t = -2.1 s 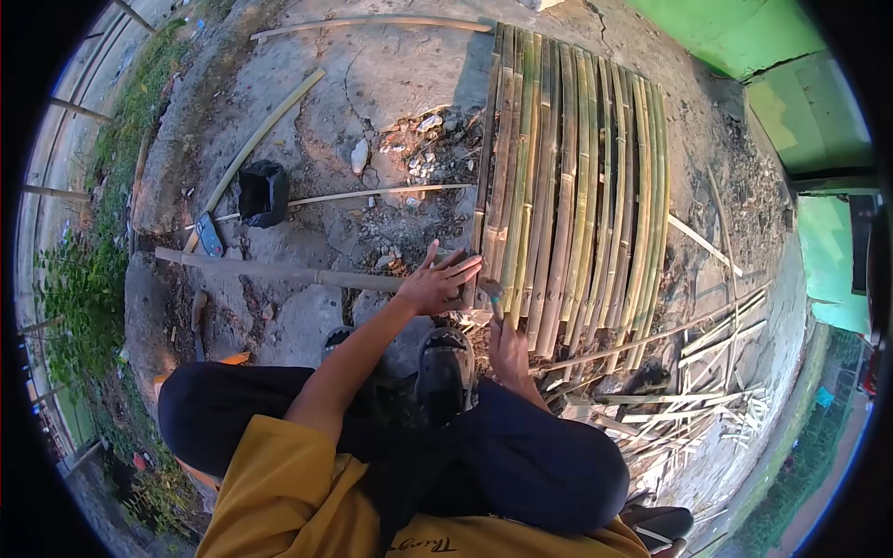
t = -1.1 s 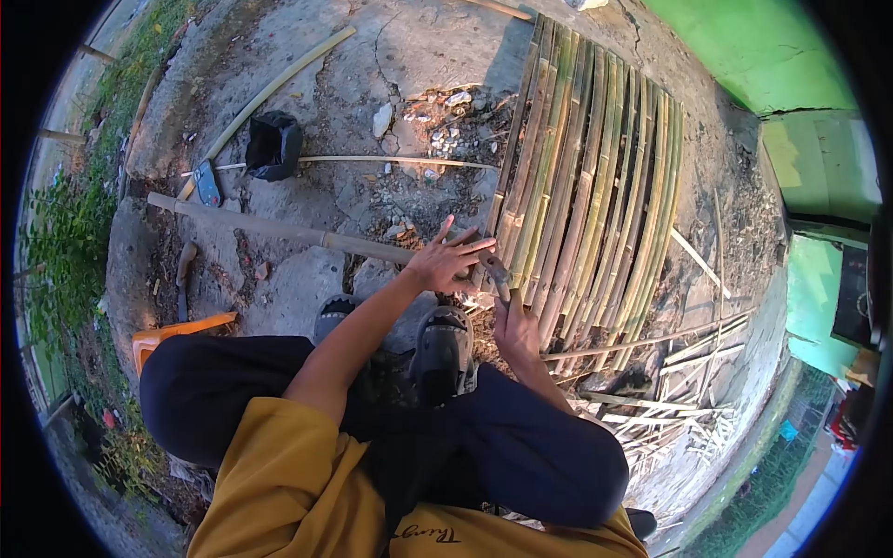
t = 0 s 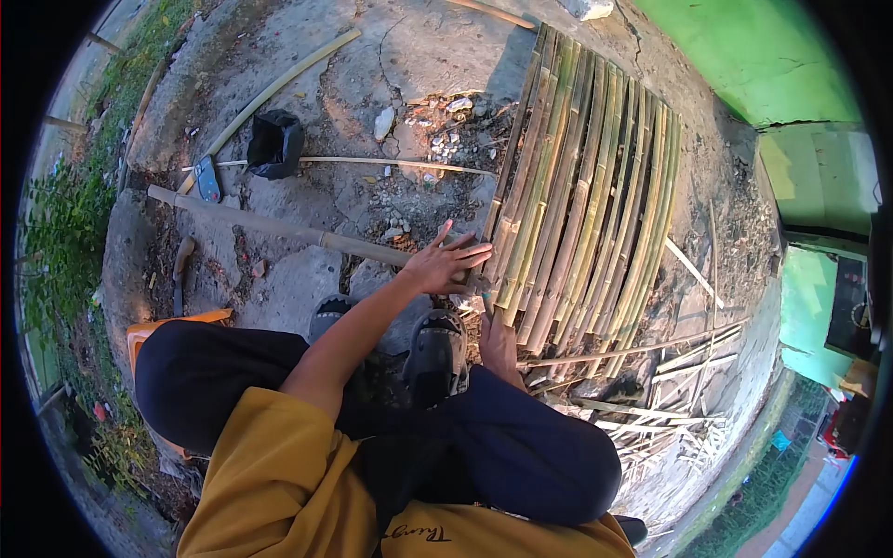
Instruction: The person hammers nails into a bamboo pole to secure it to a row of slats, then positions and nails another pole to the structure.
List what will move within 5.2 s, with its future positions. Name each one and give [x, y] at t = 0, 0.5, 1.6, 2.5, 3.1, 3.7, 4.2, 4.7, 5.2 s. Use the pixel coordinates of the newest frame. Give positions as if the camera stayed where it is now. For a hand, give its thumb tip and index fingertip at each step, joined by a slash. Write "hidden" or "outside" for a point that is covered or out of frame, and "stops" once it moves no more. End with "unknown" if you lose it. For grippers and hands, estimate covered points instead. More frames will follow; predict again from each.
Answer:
hammer with teal handle: [487, 300] [509, 307] [490, 297] [522, 308] [505, 306] [495, 300] [493, 305] [513, 282] [501, 274]
right hand: [484, 315]/[494, 310] [496, 311]/[503, 307] [486, 311]/[494, 307] [510, 319]/[507, 329] [497, 321]/[495, 324] [486, 312]/[488, 312] [487, 314]/[488, 314] [515, 292]/[508, 290] [507, 280]/[505, 280]

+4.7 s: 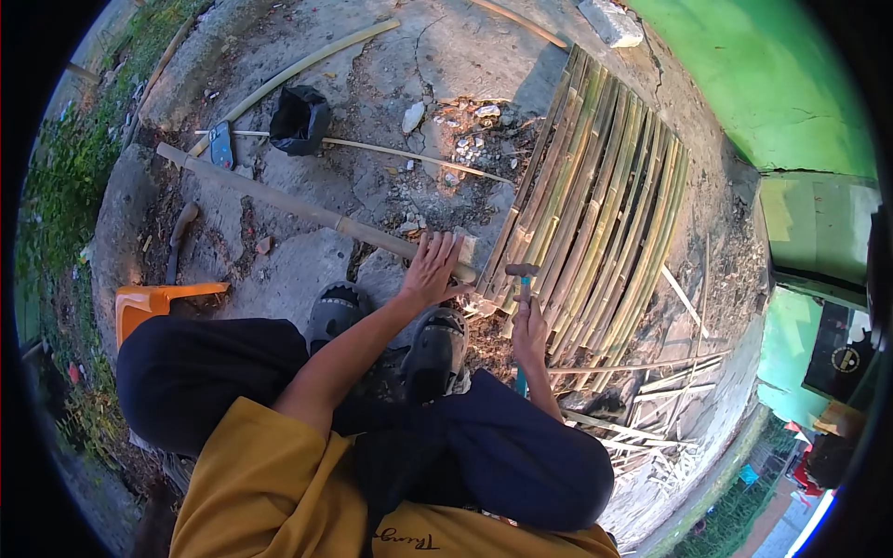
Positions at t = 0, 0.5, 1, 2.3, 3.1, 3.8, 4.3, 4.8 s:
hammer with teal handle: [525, 289] [516, 280] [509, 288] [504, 299] [503, 308] [509, 304] [488, 308] [509, 299]
left hand: [471, 282]/[460, 231] [462, 278]/[450, 252] stops
right hand: [527, 299]/[518, 296] [522, 287]/[518, 287] [516, 293]/[514, 297] [510, 311]/[506, 315] [506, 319]/[510, 317] [502, 316]/[507, 313] [488, 317]/[495, 315] [499, 313]/[506, 310]

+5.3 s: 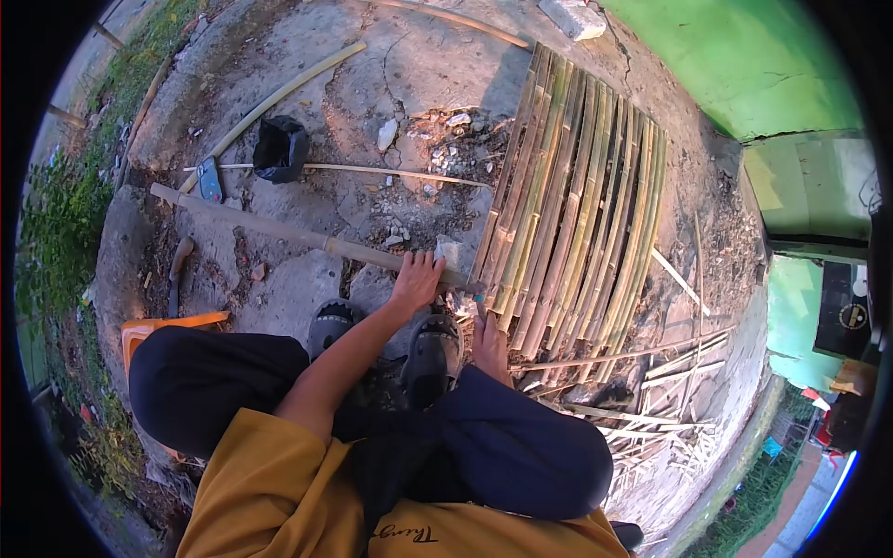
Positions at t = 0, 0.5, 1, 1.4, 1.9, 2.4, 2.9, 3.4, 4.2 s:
hammer with teal handle: [480, 304] [481, 303] [481, 300] [483, 296] [529, 317] hidden hidden hidden hidden
left hand: [447, 283]/[436, 260] [444, 280]/[436, 260] [443, 280]/[437, 258] [439, 276]/[437, 258] [450, 281]/[438, 252] [379, 176]/[385, 154] [302, 118]/[312, 112] [259, 171]/[262, 161] [250, 194]/[250, 183]
right hand: [482, 313]/[490, 305] [482, 313]/[486, 317] [481, 312]/[488, 311] [482, 308]/[489, 308] [518, 326]/[514, 334] [513, 322]/[511, 328] [495, 376]/[495, 380] [583, 401]/[580, 409] [594, 426]/[593, 436]

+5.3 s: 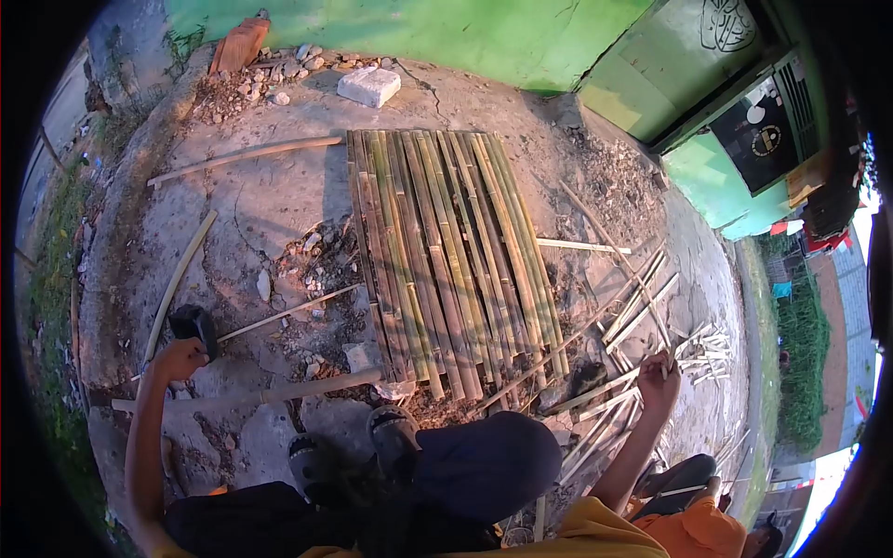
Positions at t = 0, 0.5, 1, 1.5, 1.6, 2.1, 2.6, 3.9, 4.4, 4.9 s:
dark brown bamboo slat: hidden hidden [468, 125] [166, 91] [148, 65] hidden [167, 10] [354, 251] [347, 272] [344, 262]
yellow-green bamboo slat: hidden hidden [410, 91] [89, 83] [87, 85] hidden hidden [320, 249] [328, 264] [329, 258]
left hand: [205, 356]/[201, 351] [231, 295]/[238, 295] [334, 191]/[359, 208] [183, 236]/[177, 202] [174, 239]/[171, 202] [103, 251]/[119, 202] [89, 220]/[119, 191] [339, 306]/[329, 303] [340, 316]/[333, 308] [347, 323]/[336, 311]
right hand: [672, 349]/[668, 348] [687, 242]/[679, 233] [391, 274]/[383, 273] [230, 325]/[228, 316] [233, 315]/[228, 295] [248, 327]/[238, 320] [285, 277]/[276, 239] [376, 356]/[378, 347] [386, 366]/[385, 346] [370, 399]/[379, 386]

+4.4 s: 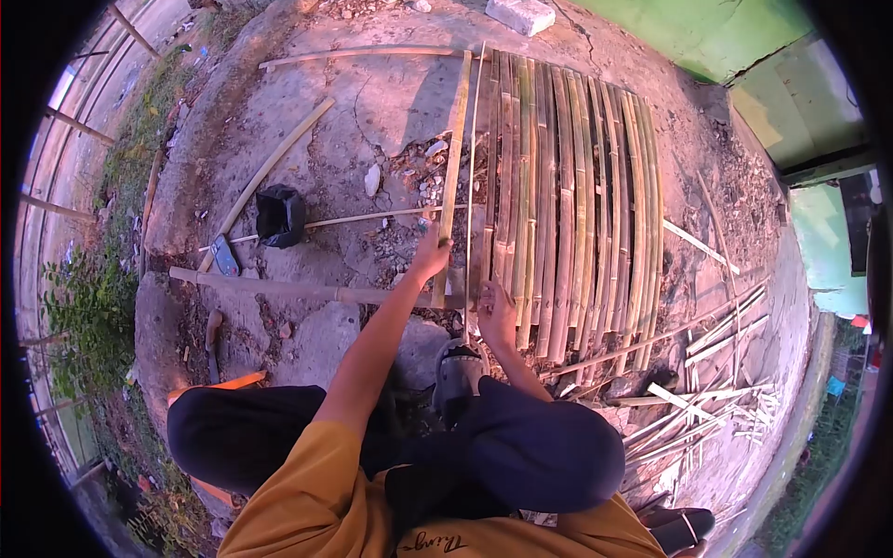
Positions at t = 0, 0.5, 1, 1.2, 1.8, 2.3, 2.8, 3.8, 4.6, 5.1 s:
yellow-green bamboo slat: [451, 174] [453, 169] [459, 172] [461, 172] [469, 175] [467, 171] [465, 170] [463, 180] stops
left hand: [449, 232]/[444, 222] [455, 241]/[445, 226] [460, 237]/[457, 233] [463, 232]/[459, 227] [476, 243]/[459, 224] [471, 246]/[453, 225] [474, 247]/[453, 222] [475, 264]/[457, 246] [475, 250]/[458, 237] [478, 246]/[458, 234]
right hand: [483, 299]/[489, 278] [453, 328]/[466, 317] [476, 331]/[470, 326] [470, 329]/[468, 321] [473, 329]/[473, 323] [471, 328]/[474, 322] [474, 325]/[478, 315] [477, 343]/[484, 331] [470, 319]/[479, 308] [472, 322]/[484, 309]

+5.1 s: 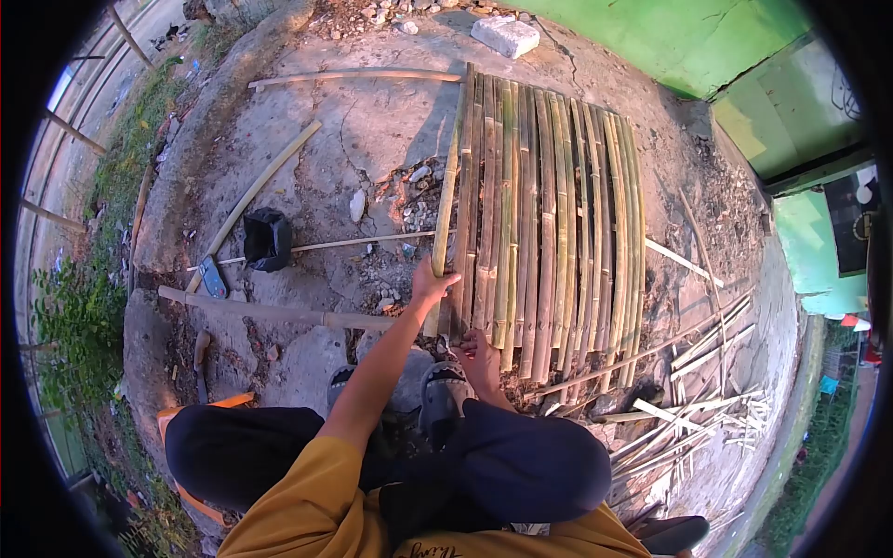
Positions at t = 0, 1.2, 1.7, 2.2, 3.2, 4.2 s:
left hand: [460, 271]/[441, 259] [461, 286]/[447, 281] stops
right hand: [456, 346]/[467, 333] [445, 364]/[461, 348] stops

